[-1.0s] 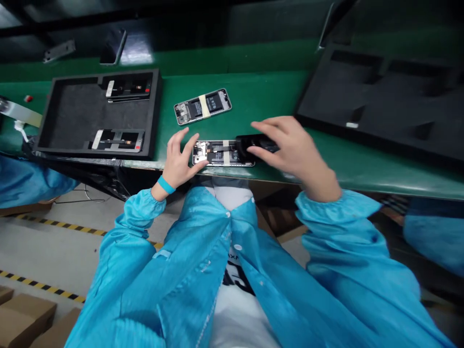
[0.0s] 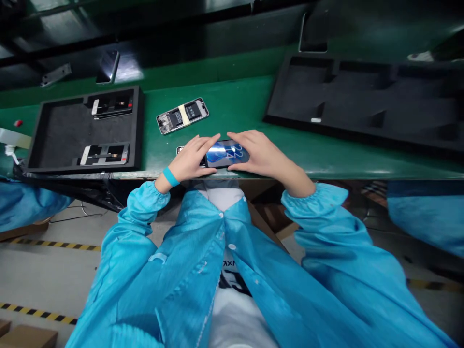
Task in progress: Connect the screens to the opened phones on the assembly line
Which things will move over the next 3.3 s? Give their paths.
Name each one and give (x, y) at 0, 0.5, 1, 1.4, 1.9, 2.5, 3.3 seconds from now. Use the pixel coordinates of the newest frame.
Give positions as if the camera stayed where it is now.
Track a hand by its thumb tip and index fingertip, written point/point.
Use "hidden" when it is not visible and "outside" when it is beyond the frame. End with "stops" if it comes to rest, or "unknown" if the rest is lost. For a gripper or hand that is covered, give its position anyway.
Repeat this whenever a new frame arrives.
black phone screen panel: (225, 153) (232, 150) (233, 150) (236, 151) (225, 151) (227, 152) (233, 151)
left hand: (217, 172)/(220, 135) (211, 166)/(216, 138) (208, 167)/(214, 137) (210, 165)/(221, 130) (194, 163)/(197, 133) (200, 162)/(199, 133) (201, 165)/(207, 136)
right hand: (226, 169)/(224, 135) (263, 152)/(264, 118) (259, 153)/(259, 125) (236, 164)/(248, 126) (237, 162)/(246, 124) (237, 161)/(243, 128) (234, 166)/(242, 131)

